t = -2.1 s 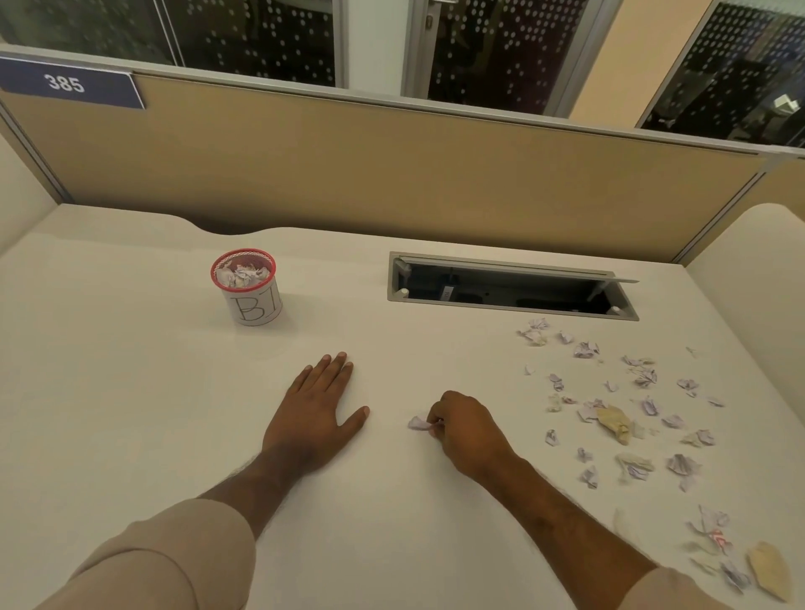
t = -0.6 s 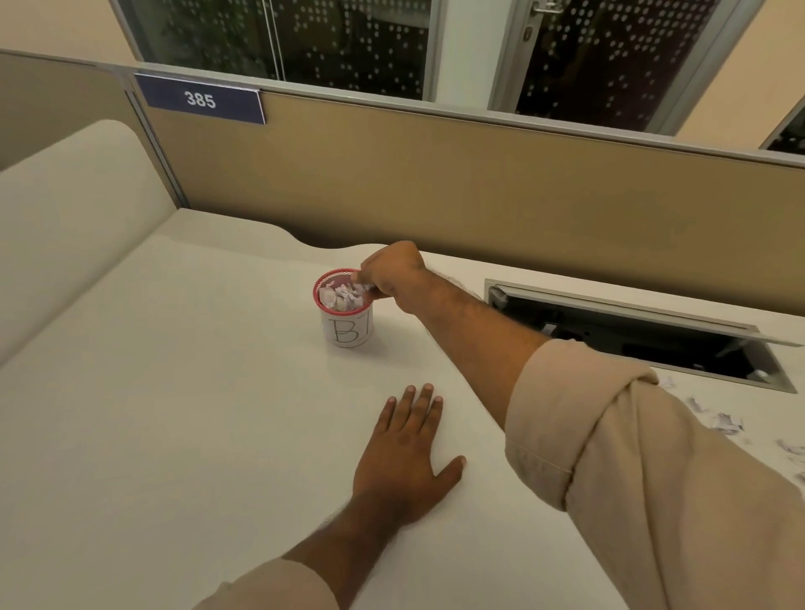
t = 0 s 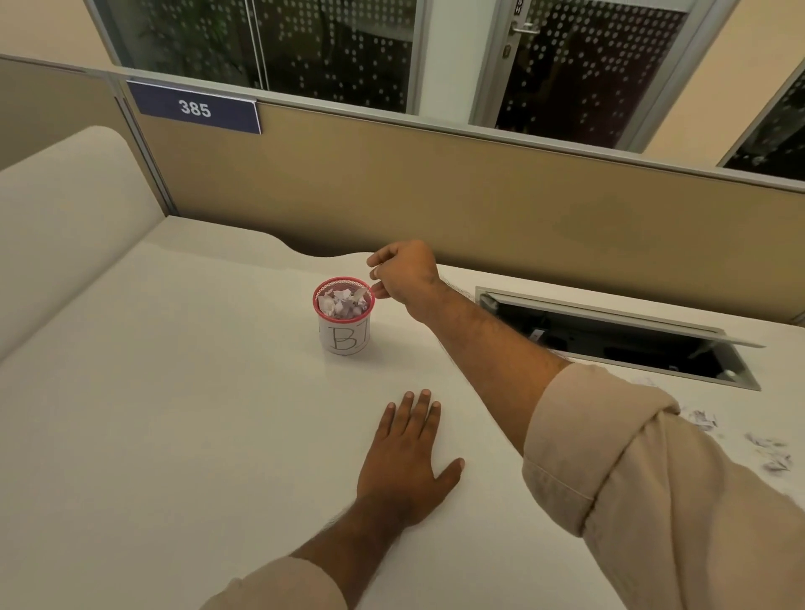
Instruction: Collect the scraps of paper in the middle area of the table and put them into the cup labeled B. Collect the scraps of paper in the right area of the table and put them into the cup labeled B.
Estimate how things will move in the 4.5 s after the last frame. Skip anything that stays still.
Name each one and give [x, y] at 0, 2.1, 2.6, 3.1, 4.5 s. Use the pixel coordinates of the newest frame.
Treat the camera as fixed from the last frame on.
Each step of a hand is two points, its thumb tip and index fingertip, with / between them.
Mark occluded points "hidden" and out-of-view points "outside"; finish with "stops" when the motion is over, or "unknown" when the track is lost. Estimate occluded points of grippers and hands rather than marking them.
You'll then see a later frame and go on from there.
left hand: [462, 455]/[437, 395] [364, 411]/[345, 362] [362, 412]/[343, 362] [363, 413]/[344, 363] [576, 602]/[548, 501]
right hand: [383, 281]/[370, 272] [337, 287]/[330, 303] unknown

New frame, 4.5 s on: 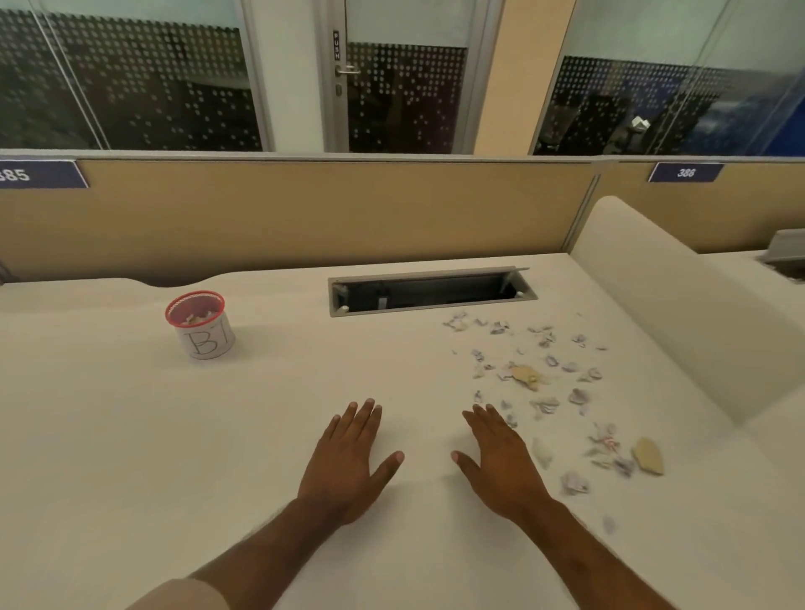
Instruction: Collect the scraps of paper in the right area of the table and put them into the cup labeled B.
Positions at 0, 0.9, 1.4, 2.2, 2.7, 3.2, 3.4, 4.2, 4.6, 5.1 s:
flat tan paper piece: [648, 455] [648, 455] [636, 452] [623, 449] [616, 447] stops
crumpled white paper scrap: [575, 483] [575, 483] [564, 470] [564, 478] [563, 483] [534, 444] [527, 450] hidden hidden hidden
tiny lilac paper scrap: [609, 523] [609, 523] [609, 523] [608, 524] [575, 484] [570, 480] [570, 480] [570, 480] [570, 480] hidden
bunch of white and red-marked scraps: [604, 441] [604, 441] [604, 441] [604, 452] [669, 437] [610, 426] [553, 439] [481, 435] [395, 394] [298, 348]
left hand: [396, 450]/[376, 399] [579, 485]/[566, 444] [561, 463]/[563, 449] [604, 522]/[614, 520] [565, 487]/[569, 475] [541, 445]/[540, 442] [536, 436]/[542, 433] [439, 406]/[459, 421] [362, 390]/[373, 413] [238, 304]/[242, 308]
right hand: [455, 444]/[466, 404] [654, 471]/[654, 437] [636, 465]/[631, 435] [606, 448]/[588, 441] [660, 449]/[647, 433] [601, 434]/[597, 419] [553, 442]/[555, 426] [465, 432]/[448, 429] [408, 408]/[416, 382] [361, 387]/[389, 353]

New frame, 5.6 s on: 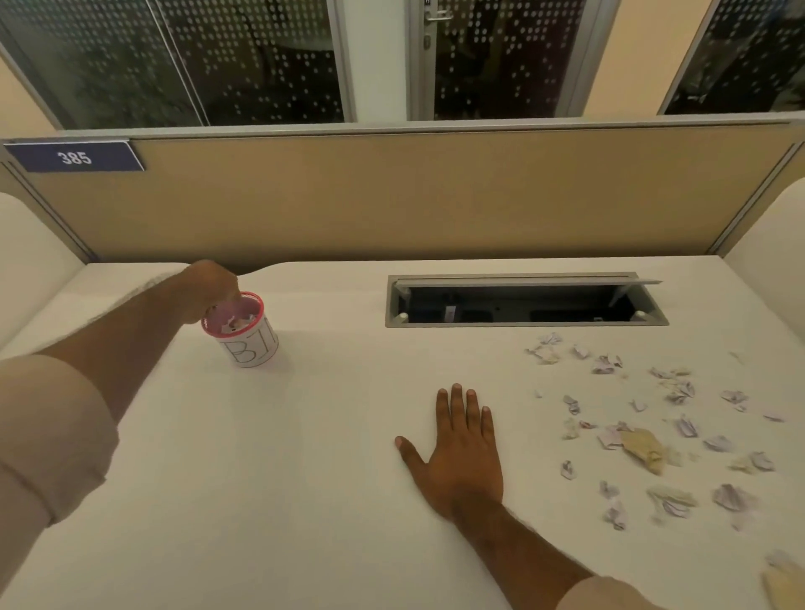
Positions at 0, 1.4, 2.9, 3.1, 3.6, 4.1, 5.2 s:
flat tan paper piece: [786, 587] [786, 587] [775, 593] [750, 578] hidden hidden hidden
twisted cream paper strip: [672, 501] [672, 501] [672, 501] [672, 501] [672, 501] [672, 501] [633, 500]
left hand: [235, 291]/[237, 290] [401, 447]/[397, 430] outside outside [641, 606]/[652, 592] [619, 546]/[671, 575] [645, 519]/[605, 451]
right hand: [405, 435]/[447, 386] [421, 450]/[444, 401] outside/[777, 599] outside outside outside [657, 507]/[635, 500]

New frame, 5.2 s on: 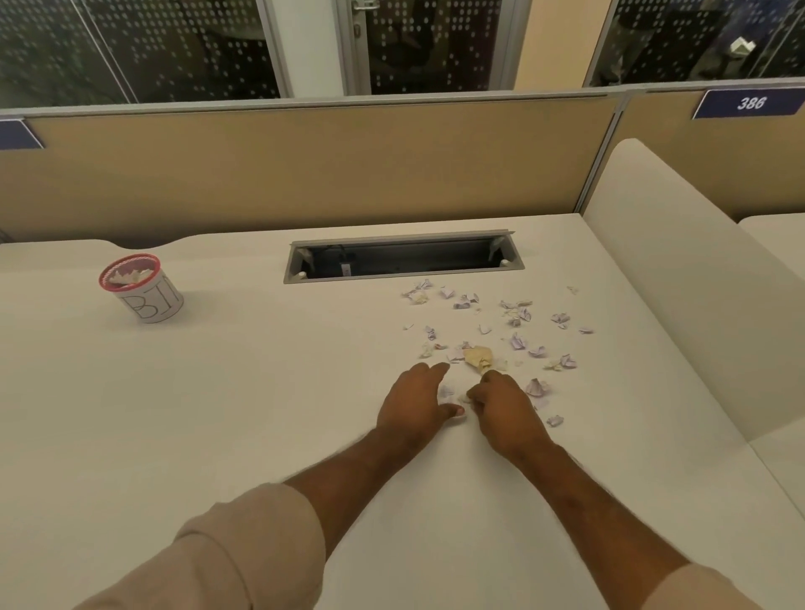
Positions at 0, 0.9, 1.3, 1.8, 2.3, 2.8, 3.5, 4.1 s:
twisted cream paper strip: [468, 399] [477, 374] [452, 385] [350, 371] [224, 333] [227, 357] [227, 359] [200, 315]
small purple-inked paper scrap: hidden [415, 381] [414, 384] [304, 373] [146, 307] hidden hidden [124, 267]
left hand: [463, 405]/[444, 360] [411, 385]/[411, 361] [412, 380]/[415, 377] [311, 373]/[320, 377] [152, 303]/[162, 311] [111, 246]/[117, 253] [149, 263]/[136, 249] [191, 369]/[183, 340]
right hand: [478, 398]/[467, 397] [492, 367]/[488, 346] [468, 382]/[460, 375] [359, 374]/[354, 371] [233, 336]/[231, 332] [237, 351]/[230, 351] [236, 351]/[228, 354] [209, 314]/[198, 313]

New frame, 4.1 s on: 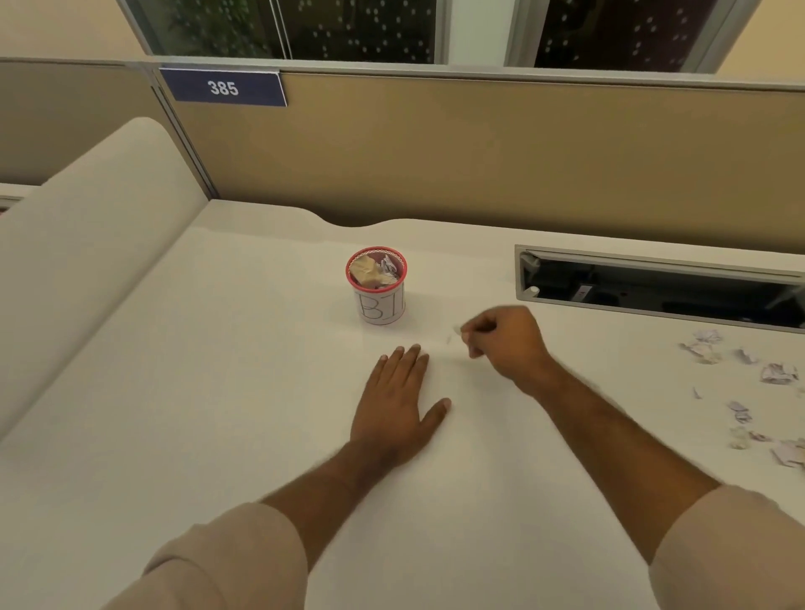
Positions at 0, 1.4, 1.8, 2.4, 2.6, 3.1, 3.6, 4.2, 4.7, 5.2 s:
wad of white and purple scraps: hidden hidden hidden hidden hidden hidden [751, 357] [751, 357] [740, 360] [729, 364]
crumpled cream paper scrap: [702, 352] [702, 352] [702, 352] [702, 352] [702, 352] [702, 352] [702, 352] [702, 352] [696, 365] [690, 378]
left hand: [445, 399]/[422, 355] [447, 399]/[425, 346] [446, 396]/[424, 344] [446, 396]/[423, 344] [447, 395]/[422, 344] [445, 398]/[422, 346] [544, 410]/[527, 357] [700, 377]/[691, 337] [730, 360]/[721, 326] [685, 366]/[680, 363]
right hand: [471, 337]/[465, 336] [358, 275]/[361, 266] unknown

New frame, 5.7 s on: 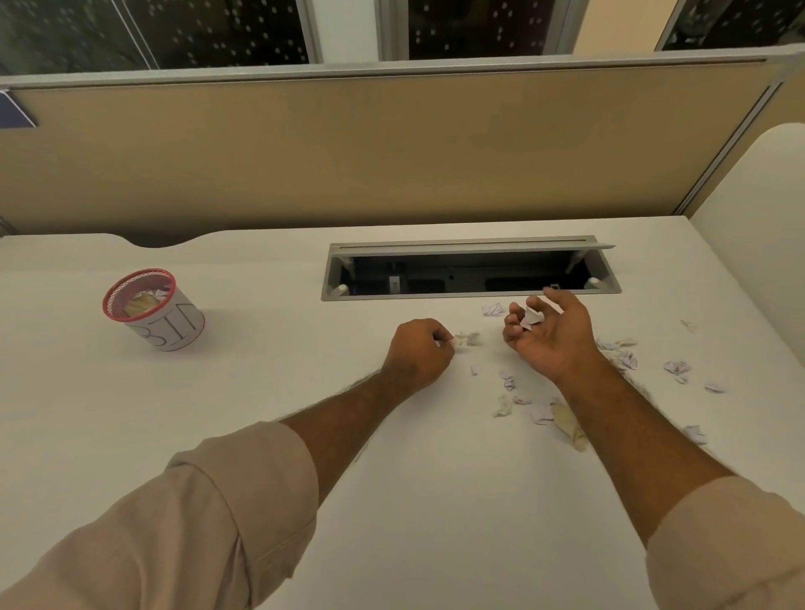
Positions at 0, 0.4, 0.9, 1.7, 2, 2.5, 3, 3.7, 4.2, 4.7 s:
wad of white and purple scraps: [530, 318] [487, 307] [504, 319] [537, 345] [535, 366] [504, 388] [467, 413] [398, 424] [354, 421] [308, 402]
crumpled cream paper scrap: [464, 340] [461, 344] [453, 354] [439, 371] [429, 380] [412, 396] [404, 406] hidden hidden hidden
left hand: [443, 341]/[444, 338] [445, 347]/[447, 344] [489, 367]/[481, 320] [437, 379]/[445, 366] [417, 382]/[432, 380] [402, 396]/[412, 395] [409, 396]/[413, 395] [378, 416]/[397, 400] [273, 419]/[262, 373] [204, 419]/[196, 370]
right hand: [538, 290]/[522, 298] [481, 308]/[484, 293] [491, 343]/[491, 326] [540, 329]/[519, 327] [528, 329]/[524, 353] [510, 389]/[512, 393] [456, 391]/[457, 399] [381, 395]/[359, 389] [355, 392]/[332, 401] [302, 365]/[285, 378]

